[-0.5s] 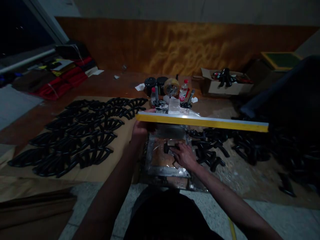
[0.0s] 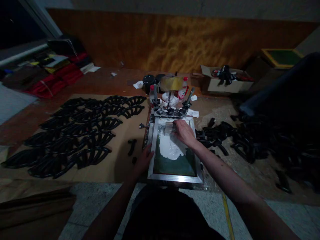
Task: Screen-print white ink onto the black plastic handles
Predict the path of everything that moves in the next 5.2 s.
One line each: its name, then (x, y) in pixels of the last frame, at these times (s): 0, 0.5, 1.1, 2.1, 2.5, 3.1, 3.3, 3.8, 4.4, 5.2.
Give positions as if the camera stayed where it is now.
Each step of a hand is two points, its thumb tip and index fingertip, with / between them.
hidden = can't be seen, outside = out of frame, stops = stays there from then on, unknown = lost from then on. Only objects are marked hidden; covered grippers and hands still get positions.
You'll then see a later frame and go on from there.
aluminium screen-printing frame: (174, 149) (175, 148) (180, 146) (183, 122) (190, 121) (175, 149) (174, 148) (174, 149) (178, 142) (191, 120)
small squeegee: (170, 127) (172, 148) (173, 105) (173, 105) (173, 105) (173, 105) (171, 129) (168, 149) (175, 110) (175, 110)
black plastic handle: hidden hidden hidden (203, 138) (169, 146) hidden hidden hidden hidden (119, 149)
left hand: (152, 151)/(152, 144) (153, 151)/(152, 145) (145, 138)/(151, 139) unknown
right hand: (175, 131)/(173, 124) (177, 152)/(172, 152) (194, 114)/(193, 111) (203, 142)/(199, 140) (175, 149)/(169, 146) (194, 127)/(194, 121) (172, 133)/(171, 127) (175, 152)/(170, 150) (201, 116)/(200, 119) (206, 145)/(201, 143)

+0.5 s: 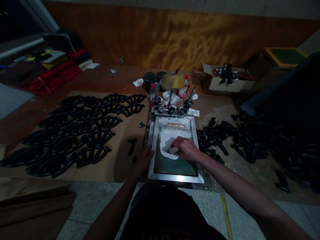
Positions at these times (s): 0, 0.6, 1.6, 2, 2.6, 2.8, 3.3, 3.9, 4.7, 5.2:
aluminium screen-printing frame: (175, 148) (181, 145) (184, 121) (190, 121) (175, 149) (174, 148) (175, 148) (179, 142) (194, 120) (194, 120)
small squeegee: (173, 147) (173, 104) (173, 104) (173, 104) (173, 104) (171, 129) (169, 149) (177, 110) stops
black plastic handle: hidden hidden (204, 138) (170, 145) hidden hidden hidden hidden (119, 149) (117, 150)
black plastic handle: hidden hidden hidden hidden hidden hidden hidden hidden (207, 143) (179, 144)
left hand: (153, 151)/(153, 145) (146, 138)/(151, 139) unknown
right hand: (177, 152)/(173, 152) (195, 114)/(194, 111) (203, 142)/(199, 139) (175, 148)/(170, 146) (195, 127)/(195, 120) (173, 132)/(171, 126) (176, 152)/(171, 150) (203, 115)/(201, 118) (206, 145)/(202, 143) (184, 146)/(181, 143)

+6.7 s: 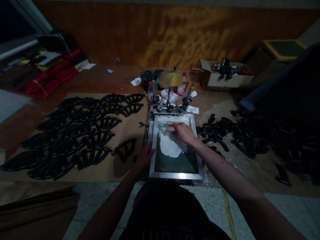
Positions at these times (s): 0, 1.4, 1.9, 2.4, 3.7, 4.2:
aluminium screen-printing frame: (174, 146) (192, 117) (189, 116) (189, 116) (175, 146) (178, 145)
small squeegee: (170, 128) (175, 101) (175, 101) (175, 101) (169, 143) (175, 100)
black plastic handle: hidden (170, 144) hidden hidden (113, 157) (113, 157)
black plastic handle: hidden hidden (202, 145) (174, 143) hidden hidden
left hand: (155, 149)/(154, 142) (153, 125)/(156, 123) unknown
right hand: (174, 133)/(172, 131) (177, 146)/(179, 144) (206, 145)/(202, 143) (183, 146)/(177, 141) (176, 147)/(171, 146) (187, 115)/(186, 109)

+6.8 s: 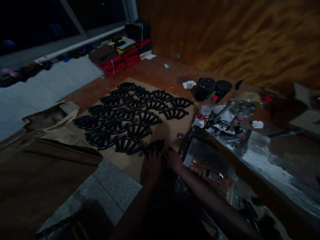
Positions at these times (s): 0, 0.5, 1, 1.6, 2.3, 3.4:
bunch of black plastic handles: (153, 147) (152, 146) (153, 145) (150, 134) (163, 122) (162, 120)
left hand: (162, 159)/(161, 151) (160, 160)/(159, 152) (163, 159)/(163, 152) (159, 146)/(162, 140) (168, 137)/(172, 133) (161, 138)/(166, 131)
right hand: (166, 155)/(164, 154) (163, 153)/(160, 153) (164, 147)/(163, 148) (167, 143)/(166, 143) (177, 130)/(178, 131) (177, 140)/(173, 140)

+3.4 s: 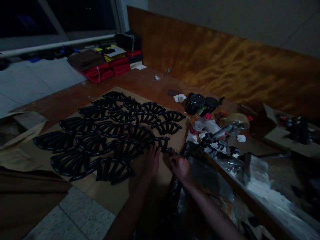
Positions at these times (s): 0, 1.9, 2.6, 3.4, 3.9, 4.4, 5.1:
aluminium screen-printing frame: (267, 197) (267, 197) (279, 204) (209, 207) (210, 208) (213, 212) (239, 177)
small squeegee: (258, 169) (258, 169) (258, 169) (230, 201) outside (233, 207) (256, 172)
bunch of black plastic handles: (160, 143) (185, 176) stops
black plastic handle: hidden outside (213, 212) hidden hidden hidden (220, 223)
left hand: (155, 156)/(160, 148) (176, 191)/(177, 184) (255, 198)/(238, 189) (191, 209)/(188, 192) (190, 208)/(187, 192) (196, 214)/(188, 191) (217, 219)/(211, 218)
right hand: (173, 161)/(168, 160) outside (211, 216)/(203, 204) (229, 208)/(221, 194) (227, 238)/(219, 231) (227, 209)/(221, 190) (216, 222)/(214, 214)

